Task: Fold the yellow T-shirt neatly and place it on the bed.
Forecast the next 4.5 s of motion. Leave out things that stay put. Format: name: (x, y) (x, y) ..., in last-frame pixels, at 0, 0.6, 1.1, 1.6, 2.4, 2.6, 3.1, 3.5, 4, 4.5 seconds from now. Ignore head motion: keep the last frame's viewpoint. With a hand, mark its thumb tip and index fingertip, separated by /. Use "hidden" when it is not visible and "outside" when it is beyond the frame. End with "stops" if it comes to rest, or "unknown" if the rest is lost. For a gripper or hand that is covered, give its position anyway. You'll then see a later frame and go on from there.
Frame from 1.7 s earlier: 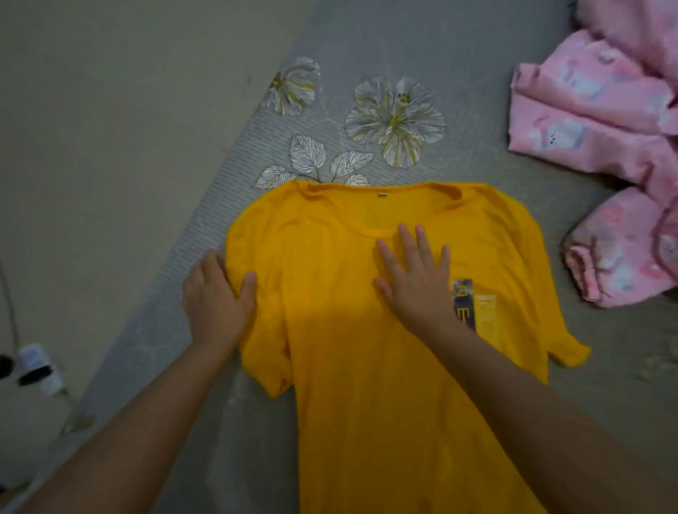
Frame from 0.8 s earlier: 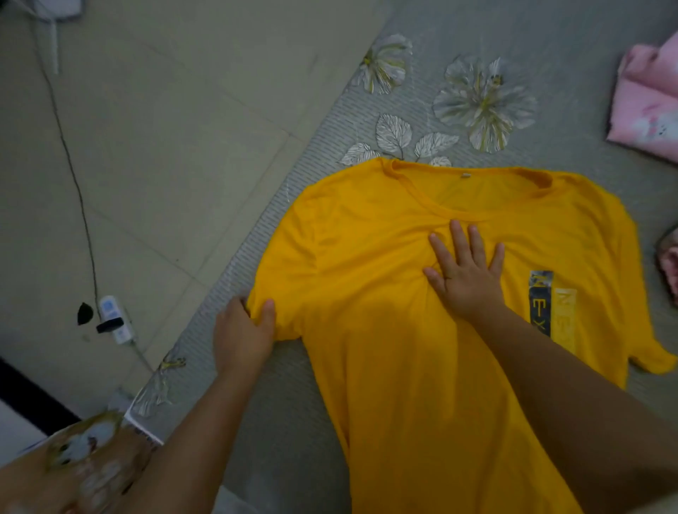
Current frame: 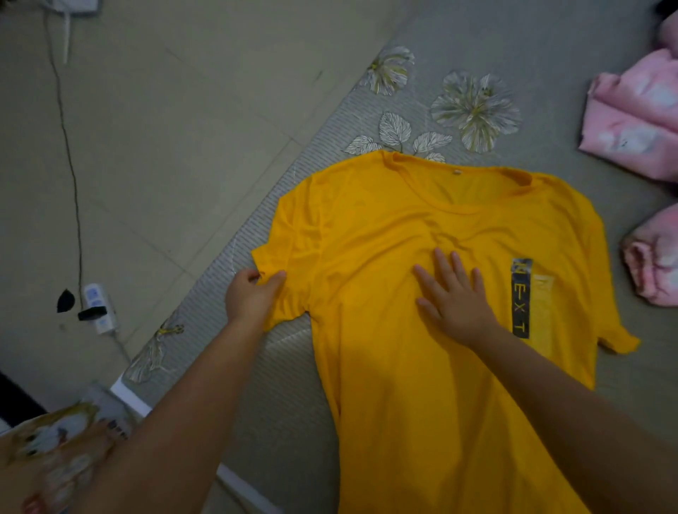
yellow T-shirt: (450, 355) (465, 369) (452, 361) (453, 346) (471, 365) (463, 368) (457, 370) (455, 368) (463, 337) (473, 330)
left hand: (278, 270)/(262, 274) (390, 311)/(369, 275) (316, 320)/(313, 323) (349, 323)/(336, 301) (479, 320)/(456, 299) (490, 307)/(450, 300) (477, 319)/(454, 298) (486, 313)/(458, 302) (559, 236)/(530, 231) (583, 209)/(585, 219)
right hand: (429, 299)/(418, 259) (486, 344)/(493, 319) (410, 281)/(429, 248) (503, 306)/(508, 290) outside (628, 333)/(634, 337) (575, 374)/(564, 362) (514, 354)/(525, 333) (563, 333)/(558, 333) (579, 335)/(567, 335)

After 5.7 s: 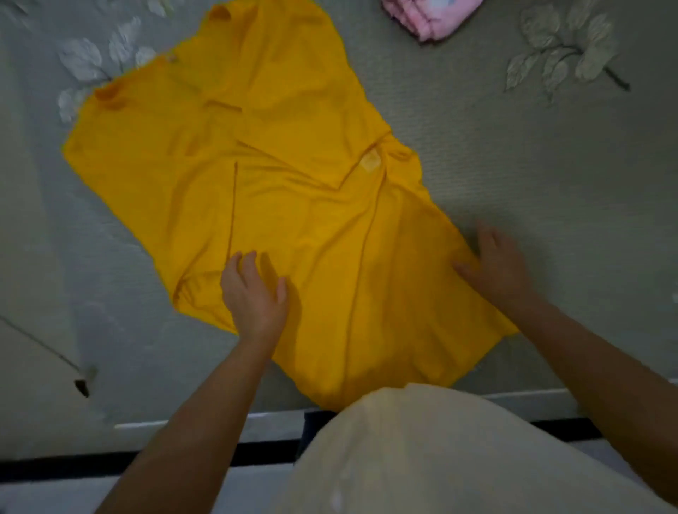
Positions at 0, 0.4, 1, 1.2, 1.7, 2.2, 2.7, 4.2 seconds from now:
yellow T-shirt: (307, 223) (312, 255) (338, 309) (349, 312) (361, 296) (365, 295) (373, 323) (381, 428)
left hand: (280, 281)/(246, 259) (345, 394)/(340, 395) (382, 437)/(374, 421) (407, 436)/(400, 424) (449, 414)/(424, 394) (435, 414)/(422, 401) (461, 415)/(460, 406) outside
right hand: (456, 264)/(478, 225) (487, 305)/(501, 330) (586, 329)/(583, 356) (596, 333)/(591, 320) (561, 332)/(544, 308) (545, 340)/(539, 332) (591, 347)/(574, 343) (576, 434)/(595, 465)

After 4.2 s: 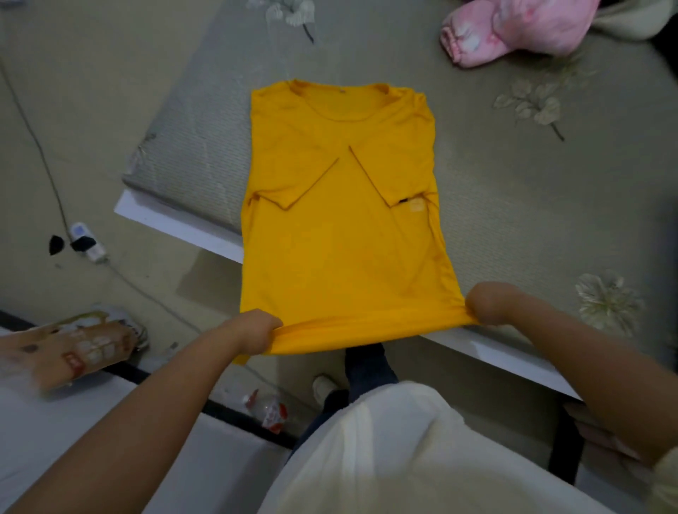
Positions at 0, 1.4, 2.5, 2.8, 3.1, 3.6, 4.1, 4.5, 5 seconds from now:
yellow T-shirt: (341, 223) (338, 151) (339, 145) (339, 149) (342, 156) (342, 156) (335, 170) (359, 169) (354, 162)
left hand: (265, 333)/(272, 338) (259, 105)/(247, 86) (259, 209)/(259, 212) (226, 224)/(226, 227) (231, 235)/(226, 234) (239, 201)/(238, 205) (298, 178)/(311, 166) (425, 124)/(441, 113) (412, 111)/(414, 116)
right hand: (476, 305)/(483, 313) (422, 94)/(434, 81) (447, 193)/(443, 189) (457, 189)/(449, 195) (455, 198)/(457, 198) (443, 183)/(445, 195) (430, 207)/(449, 214) (432, 202)/(438, 218) (433, 200)/(437, 209)

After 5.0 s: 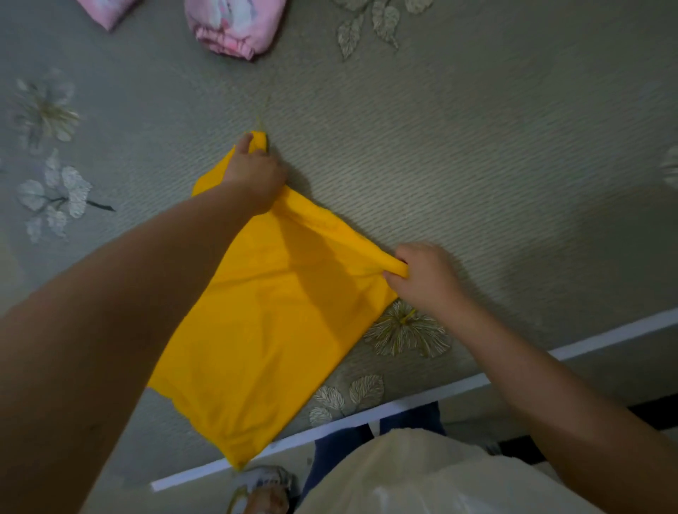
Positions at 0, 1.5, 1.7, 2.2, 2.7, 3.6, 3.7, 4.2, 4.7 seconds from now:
yellow T-shirt: (265, 302) (182, 362) (182, 362) (183, 362) (232, 349) (221, 376) (228, 403) outside hidden
left hand: (262, 179)/(272, 172) (132, 425)/(129, 395) (171, 474)/(174, 444) (218, 431)/(229, 435) (200, 403)/(192, 397) (179, 376)/(171, 372) (178, 370)/(170, 364) (631, 321)/(607, 283) unknown
right hand: (383, 267)/(396, 272) (285, 493)/(260, 471) (307, 460)/(292, 441) (294, 370)/(288, 388) (330, 281)/(367, 257) (337, 376)/(343, 381) (353, 388)/(361, 392) outside unknown

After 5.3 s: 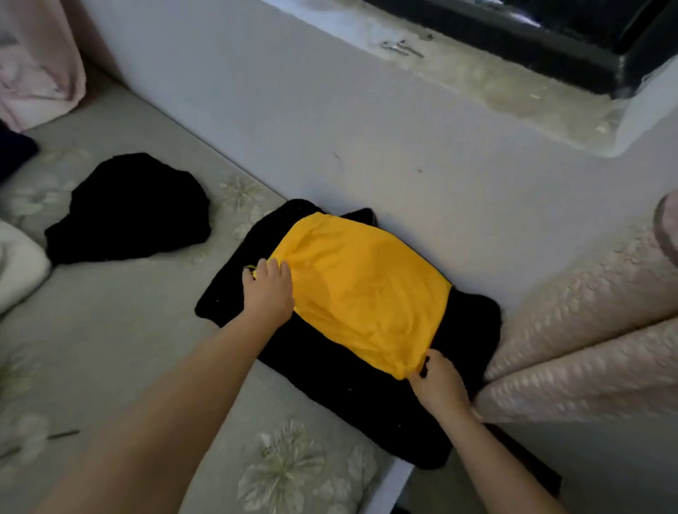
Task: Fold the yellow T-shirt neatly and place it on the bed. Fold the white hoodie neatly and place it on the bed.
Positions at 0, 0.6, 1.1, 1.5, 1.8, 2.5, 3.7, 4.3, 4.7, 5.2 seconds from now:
yellow T-shirt: (360, 288) (376, 335) hidden hidden hidden hidden hidden hidden hidden hidden
left hand: (292, 292)/(283, 255) outside unknown
right hand: (410, 364)/(418, 361) (30, 406)/(9, 332) unknown

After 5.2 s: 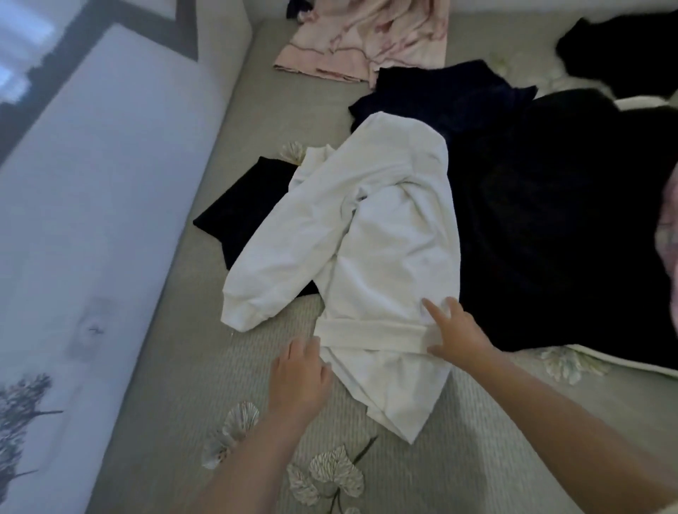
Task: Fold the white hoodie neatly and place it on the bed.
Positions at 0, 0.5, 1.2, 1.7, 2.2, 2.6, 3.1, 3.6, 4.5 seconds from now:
white sweatshirt: (381, 249) (454, 262) (560, 408) (589, 409) (576, 428) (610, 425) (646, 432) (660, 441) (633, 445)
left hand: (326, 355)/(316, 328) (391, 357)/(375, 330) (659, 481)/(639, 434) (510, 458)/(495, 410) (530, 386)/(525, 350) (521, 389)/(518, 355) (556, 344)/(552, 313) (475, 355)/(483, 320) (481, 425)/(462, 415)
right hand: (429, 343)/(423, 299) (576, 345)/(567, 345) outside (582, 457)/(565, 453) outside (590, 374)/(602, 347) outside outside outside

